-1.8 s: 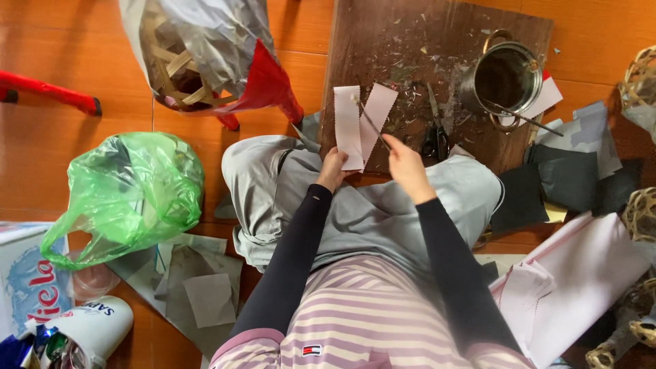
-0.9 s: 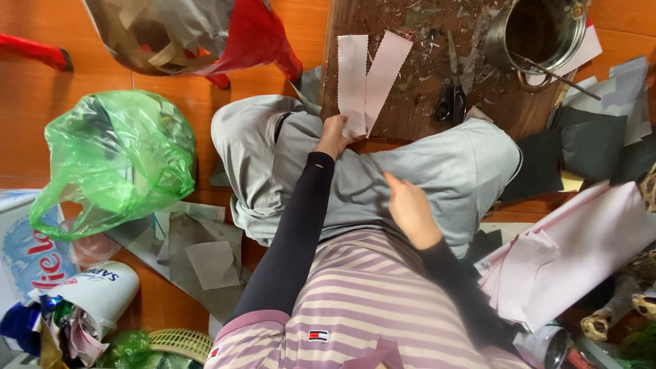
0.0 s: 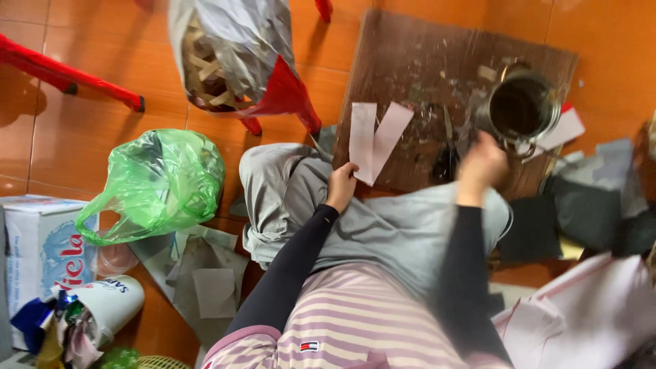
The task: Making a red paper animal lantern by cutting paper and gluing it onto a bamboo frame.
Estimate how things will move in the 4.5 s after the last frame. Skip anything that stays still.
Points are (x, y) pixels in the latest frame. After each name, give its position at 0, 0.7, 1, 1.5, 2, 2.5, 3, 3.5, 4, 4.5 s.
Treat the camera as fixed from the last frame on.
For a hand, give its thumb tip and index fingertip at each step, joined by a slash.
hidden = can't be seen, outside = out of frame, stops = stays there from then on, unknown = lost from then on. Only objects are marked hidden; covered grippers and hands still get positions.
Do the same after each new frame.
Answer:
bamboo and paper animal lantern: (236, 56) (236, 56) (236, 56) (236, 56) (236, 56) (236, 56) (236, 56) (236, 56) (236, 56) (243, 20)
red paper strip with white back: (362, 141) (259, 141) (222, 95) (228, 77) (227, 77) (205, 65) (214, 64) (221, 64) stops
left hand: (353, 174)/(357, 166) (230, 144)/(228, 134) (174, 95)/(189, 92) (188, 50)/(198, 57) (183, 48)/(196, 49) (173, 66)/(164, 41) (178, 58)/(185, 29) (327, 142)/(323, 134) (319, 123)/(318, 117) (254, 115)/(240, 109)
right hand: (480, 145)/(476, 133) (345, 131)/(340, 125) (317, 80)/(308, 72) (301, 52)/(300, 56) (299, 48)/(299, 19) (284, 67)/(294, 26) (286, 60)/(285, 20) (356, 153)/(358, 140) (401, 157)/(401, 150) (306, 113)/(311, 75)

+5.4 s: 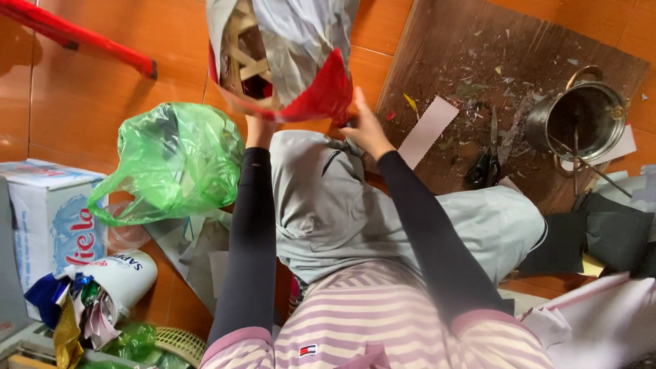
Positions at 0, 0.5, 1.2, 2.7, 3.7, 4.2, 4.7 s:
bamboo and paper animal lantern: (282, 51) (269, 71) stops
red paper strip with white back: (425, 135) (408, 138) (406, 149) (388, 141) (393, 142) (386, 137) (398, 153)
thin glue brush: (575, 162) (575, 162) (581, 152) (406, 134) (406, 129) hidden hidden
left hand: (277, 111)/(271, 107) (356, 156)/(355, 150) (383, 164)/(382, 155) (378, 166)/(383, 166) (379, 164)/(385, 167) (375, 176)/(378, 165) (384, 168)/(383, 164)
right hand: (342, 129)/(353, 95) (386, 169)/(387, 167) (563, 168)/(577, 157) (416, 170)/(414, 152) (414, 164)/(411, 146) (505, 156)/(506, 142) (402, 179)/(409, 146)

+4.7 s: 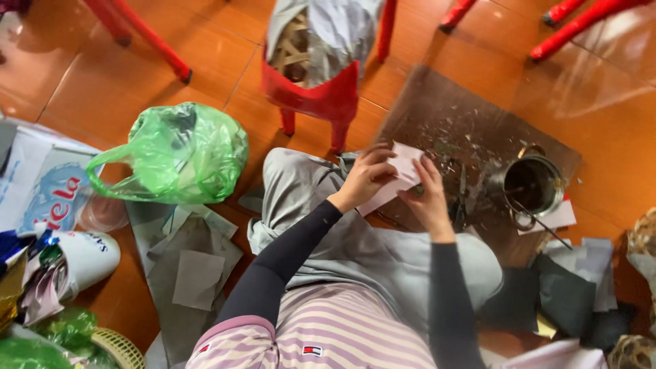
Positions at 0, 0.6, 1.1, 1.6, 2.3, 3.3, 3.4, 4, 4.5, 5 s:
red paper strip with white back: (403, 164) (321, 94) (321, 60) (327, 61) (323, 53) (306, 43) stops
red paper strip with white back: (377, 198) (377, 198) (377, 198) (377, 198) (377, 198) (377, 198) (377, 198) (405, 174) (402, 176) (399, 164)
thin glue brush: hidden (516, 198) (516, 198) (516, 198) (516, 198) (516, 198) (516, 197) (518, 189) (519, 182) (506, 174)
left hand: (389, 175)/(390, 170) (240, 83)/(251, 84) (255, 33)/(264, 43) (275, 33)/(281, 41) (262, 41)/(262, 22) (249, 80)/(249, 75) (277, 115)/(281, 112) (378, 190)/(370, 174) (374, 187)/(370, 176) (382, 181)/(379, 176)
right hand: (402, 192)/(413, 162) (389, 111)/(380, 99) (379, 73)/(367, 78) (376, 62)/(381, 55) (383, 59)/(398, 32) (377, 128)/(390, 112) (376, 166)/(384, 160) (511, 173)/(528, 171) (496, 206)/(509, 199) (488, 203)/(480, 194)

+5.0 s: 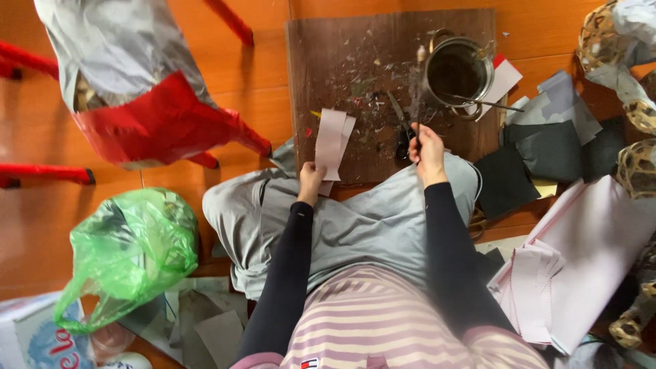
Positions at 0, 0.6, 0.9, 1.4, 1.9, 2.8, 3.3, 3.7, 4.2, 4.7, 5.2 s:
red paper strip with white back: (329, 144) (323, 148) (317, 136) (324, 144) (329, 153) (299, 155) (146, 152) (73, 109) (106, 94) (118, 90) (101, 89)
thin glue brush: (419, 97) (324, 131) (343, 182) (368, 212) (333, 135) (438, 107) stops
left hand: (325, 166)/(321, 163) (324, 173)/(328, 166) (323, 168)/(329, 166) (323, 166)/(327, 160) (327, 176)/(328, 176) (312, 166)/(308, 161) (105, 174)/(96, 173) (40, 127)/outside (65, 110)/(50, 81) (81, 114)/(78, 85) (83, 115)/(90, 90)
right hand: (422, 131)/(412, 127) (352, 152)/(345, 142) (364, 196)/(355, 185) (379, 215)/(373, 202) (353, 164)/(346, 149) (366, 149)/(366, 122) (259, 109)/(249, 109) (192, 69)/(200, 94) (208, 74)/(216, 96) (211, 81)/(209, 62) (200, 91)/(189, 52)

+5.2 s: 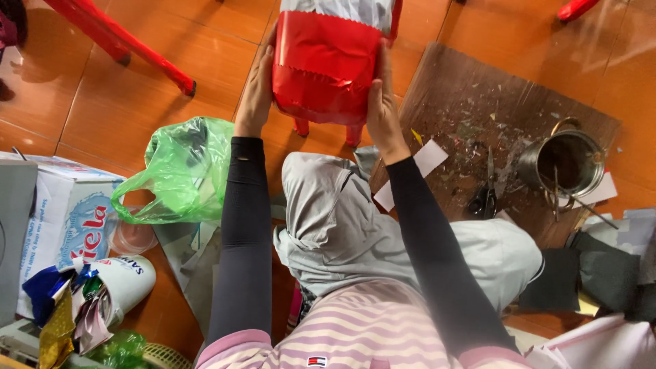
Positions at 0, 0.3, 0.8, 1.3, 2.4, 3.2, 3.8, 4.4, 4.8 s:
bamboo and paper animal lantern: (328, 46) (328, 46) (328, 46) (328, 59) (341, 44) (335, 62) (304, 64) (409, 181) (441, 173)
red paper strip with white back: (326, 46) (324, 47) (339, 51) stops
left hand: (267, 52)/(279, 32) (259, 54)/(265, 30) (307, 161)/(310, 151) (339, 130)/(361, 114) (368, 133)/(360, 125) (378, 133)/(372, 137) (393, 164)/(392, 146) (422, 194)/(428, 186) (422, 224)/(434, 207)
right hand: (379, 81)/(389, 42) (381, 79)/(385, 45) (391, 174)/(392, 164) (393, 190)/(391, 184) (380, 136)/(385, 106) (399, 134)/(397, 119) (438, 151)/(447, 118) (507, 268)/(498, 216) (515, 297)/(503, 241)

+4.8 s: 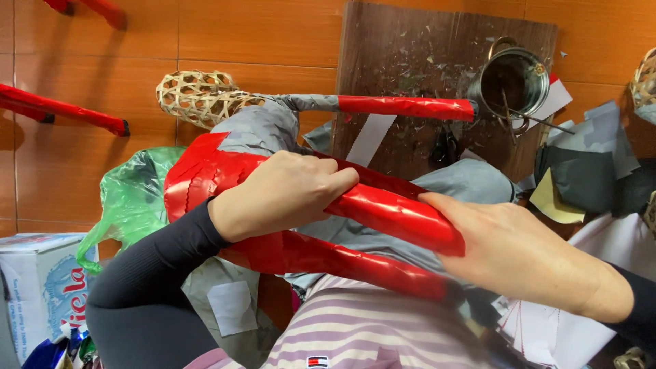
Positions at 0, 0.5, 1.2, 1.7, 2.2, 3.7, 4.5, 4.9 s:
bamboo and paper animal lantern: (251, 169) (243, 176) (164, 126) (162, 44) (245, 70) (203, 59) stops
left hand: (334, 206)/(336, 186) (340, 205)/(369, 162) (308, 230)/(318, 187) (225, 144)/(214, 114) (242, 142)/(227, 126) (324, 175)/(316, 173) (328, 180)/(322, 178) (332, 184)/(332, 183)
right hand: (443, 250)/(422, 195) (426, 260)/(420, 151) (348, 151)/(333, 63) (299, 126)/(310, 69) (297, 136)/(293, 124) (331, 195)/(327, 191) (328, 189)/(329, 186) (334, 196)/(336, 193)

